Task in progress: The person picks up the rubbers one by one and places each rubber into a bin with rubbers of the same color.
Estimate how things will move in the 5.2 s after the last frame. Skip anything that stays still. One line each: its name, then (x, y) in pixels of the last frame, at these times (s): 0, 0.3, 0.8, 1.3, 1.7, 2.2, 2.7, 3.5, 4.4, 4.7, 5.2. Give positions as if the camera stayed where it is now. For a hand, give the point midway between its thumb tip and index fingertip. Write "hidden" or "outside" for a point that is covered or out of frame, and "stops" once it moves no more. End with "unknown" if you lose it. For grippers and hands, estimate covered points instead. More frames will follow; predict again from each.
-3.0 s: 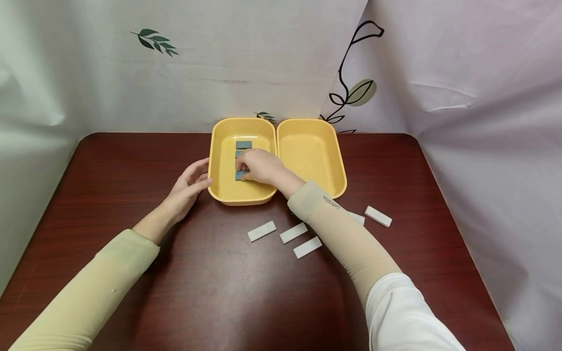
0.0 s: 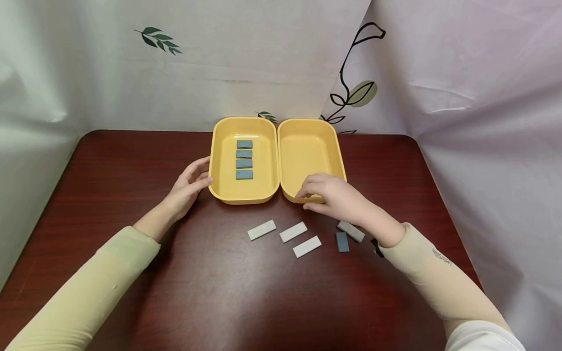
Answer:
right hand: (297, 205) (303, 213) (317, 224) (330, 235) (335, 241) (338, 243) (339, 243) (337, 246) (341, 249) stops

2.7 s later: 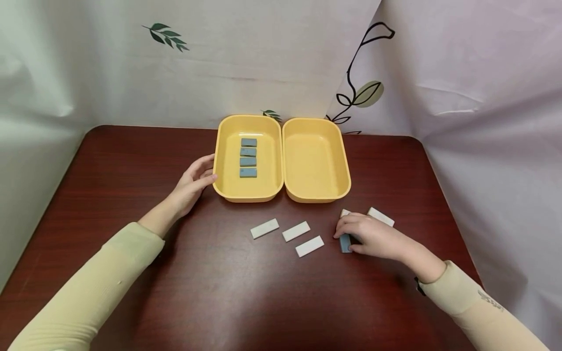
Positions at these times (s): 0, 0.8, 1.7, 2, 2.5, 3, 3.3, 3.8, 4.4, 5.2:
blue rubber: (346, 243) (344, 244) (347, 244) (350, 244) (350, 243) (346, 241) (344, 239) (336, 237) (322, 233) (296, 227)
right hand: (342, 244) (340, 247) (344, 250) (347, 250) (347, 247) (345, 243) (344, 242) (336, 239) (320, 236) (294, 229)

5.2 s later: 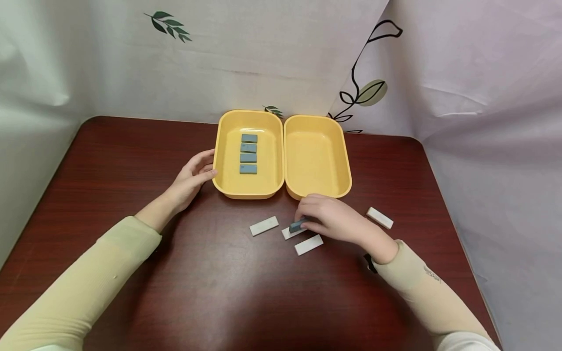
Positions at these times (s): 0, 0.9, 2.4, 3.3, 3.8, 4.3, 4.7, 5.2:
blue rubber: (298, 226) (269, 216) (251, 183) stops
right hand: (295, 228) (265, 216) (246, 181) stops

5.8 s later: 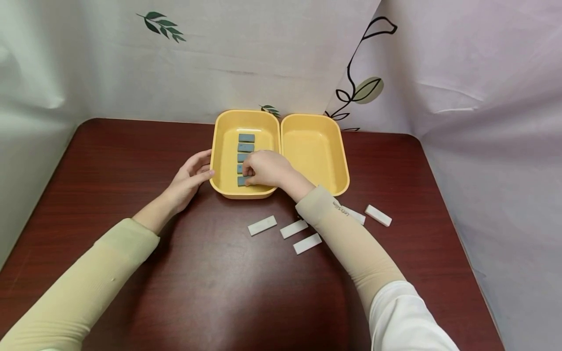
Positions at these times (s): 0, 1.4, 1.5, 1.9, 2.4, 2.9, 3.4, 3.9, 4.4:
right hand: (241, 181) (239, 180) (239, 180) (237, 177) (250, 167) (282, 160) (307, 157) (328, 161) (347, 174)

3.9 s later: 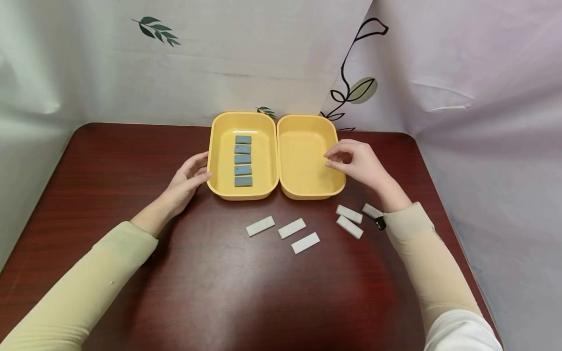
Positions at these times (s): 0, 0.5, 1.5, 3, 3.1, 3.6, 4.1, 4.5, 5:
white rubber: (374, 214) (374, 214) (374, 214) (374, 213) (374, 213) (374, 213) (374, 214) (374, 211) (374, 195)
right hand: (323, 161) (343, 173) (367, 198) (373, 216) (373, 216) (373, 216) (373, 216) (374, 212) (375, 195)

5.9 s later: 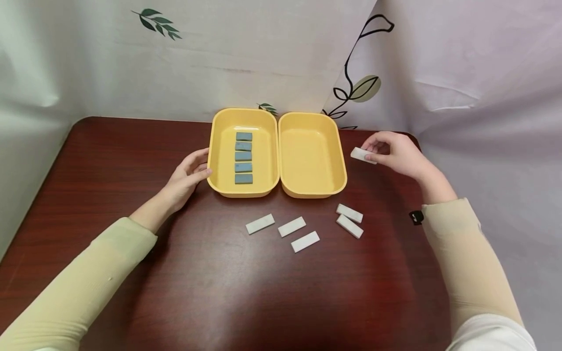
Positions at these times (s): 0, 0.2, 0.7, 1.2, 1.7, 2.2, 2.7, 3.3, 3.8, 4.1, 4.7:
white rubber: (364, 156) (357, 151) (337, 143) (323, 139) (315, 136) (310, 133) (305, 135) stops
right hand: (365, 154) (357, 148) (335, 139) (321, 135) (312, 132) (307, 129) (301, 131) (299, 134) stops

